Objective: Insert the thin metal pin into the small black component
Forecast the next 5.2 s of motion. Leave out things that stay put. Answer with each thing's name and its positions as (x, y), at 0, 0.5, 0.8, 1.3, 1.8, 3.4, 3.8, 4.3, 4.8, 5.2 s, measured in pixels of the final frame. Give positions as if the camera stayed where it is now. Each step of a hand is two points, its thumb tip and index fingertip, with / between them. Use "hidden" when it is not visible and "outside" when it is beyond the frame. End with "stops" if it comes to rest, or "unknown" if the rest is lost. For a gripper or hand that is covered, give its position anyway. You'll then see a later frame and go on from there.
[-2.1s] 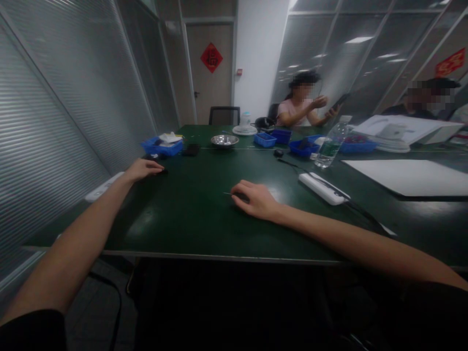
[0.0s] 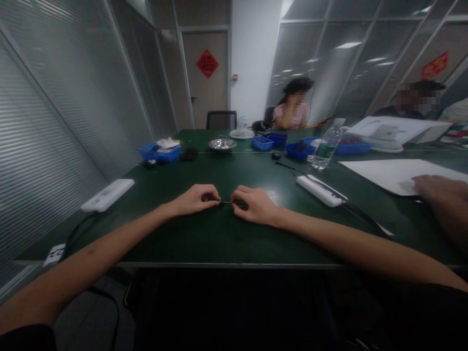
small black component: (219, 203) (220, 202) (224, 205) (224, 206) (225, 204) (158, 176) (158, 176) (158, 176) (159, 176) (164, 175)
left hand: (220, 204)/(219, 203) (219, 203)/(222, 202) (223, 208)/(225, 204) (222, 208)/(226, 205) (225, 211)/(231, 197) (154, 183)/(151, 178) (150, 176)/(149, 173) (161, 175)/(158, 172) (162, 176)/(160, 171) (166, 176)/(164, 174)

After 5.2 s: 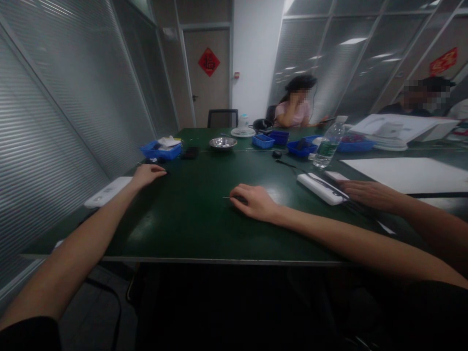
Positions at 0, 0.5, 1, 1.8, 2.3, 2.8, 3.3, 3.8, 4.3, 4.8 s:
small black component: (165, 173) (216, 195) (219, 202) (222, 204) (223, 204) (225, 209) (226, 207) (208, 184) (155, 172) (155, 173)
left hand: (167, 174)/(165, 172) (212, 198)/(217, 193) (216, 203)/(222, 199) (220, 207)/(225, 207) (222, 208)/(229, 195) (222, 213)/(228, 210) (222, 211)/(232, 208) (204, 185)/(210, 181) (156, 175)/(157, 170) (155, 174)/(157, 171)

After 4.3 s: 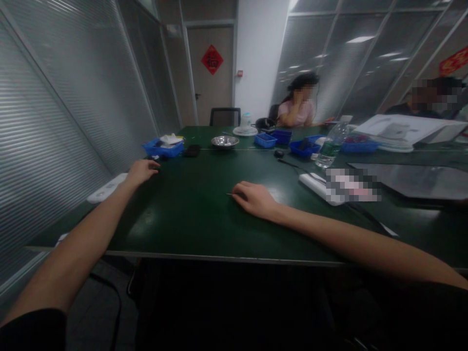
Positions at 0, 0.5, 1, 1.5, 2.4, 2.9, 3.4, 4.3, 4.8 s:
small black component: (156, 170) (157, 170) (200, 176) (221, 198) (225, 204) (225, 200) (221, 195) (161, 170) (161, 169)
left hand: (158, 172)/(159, 167) (157, 171)/(159, 168) (198, 179)/(202, 173) (219, 199)/(227, 188) (224, 208)/(234, 192) (223, 203)/(227, 195) (218, 197)/(224, 194) (162, 170)/(163, 167) (161, 170)/(162, 167)

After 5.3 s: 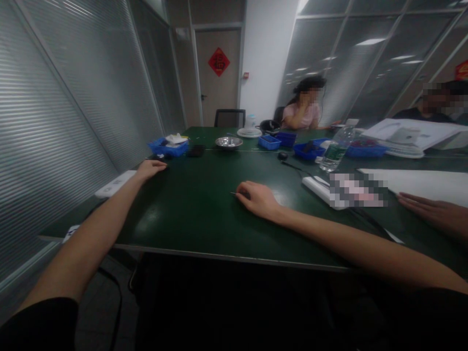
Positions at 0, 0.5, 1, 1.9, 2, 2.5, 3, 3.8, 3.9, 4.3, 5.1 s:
small black component: (166, 167) (165, 167) (208, 176) (223, 197) (224, 197) (226, 199) (227, 199) (227, 203) (225, 198) (186, 170) (165, 170)
left hand: (167, 169)/(166, 166) (168, 169)/(167, 169) (204, 179)/(208, 176) (219, 196)/(226, 194) (219, 197)/(227, 195) (222, 202)/(231, 194) (223, 202)/(227, 199) (222, 205)/(231, 201) (219, 199)/(227, 196) (187, 171)/(189, 170) (164, 171)/(162, 168)

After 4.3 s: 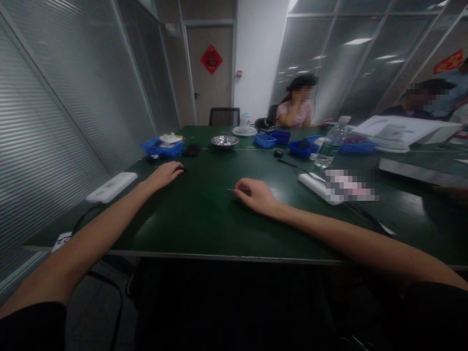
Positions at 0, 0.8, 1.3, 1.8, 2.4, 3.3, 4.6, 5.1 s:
small black component: (182, 171) (160, 170) (161, 172) (159, 166) (159, 166) (221, 195) (229, 202) (200, 177)
left hand: (183, 172)/(185, 170) (159, 172)/(157, 169) (162, 172)/(161, 172) (157, 166)/(156, 164) (160, 168)/(159, 166) (218, 197)/(222, 193) (226, 205)/(233, 204) (199, 178)/(201, 176)

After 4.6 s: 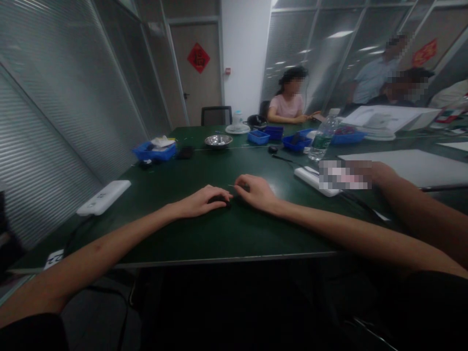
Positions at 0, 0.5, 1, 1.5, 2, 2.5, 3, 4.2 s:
small black component: (228, 203) (196, 179) (160, 172) stops
thin metal pin: (232, 185) (231, 188) (229, 191) (229, 192) stops
left hand: (225, 206)/(232, 205) (196, 181)/(197, 179) (163, 175)/(161, 172) (156, 175)/(156, 170) stops
right hand: (237, 188)/(237, 188) (236, 191)/(236, 190) (235, 194)/(234, 193) (234, 195)/(234, 194) stops

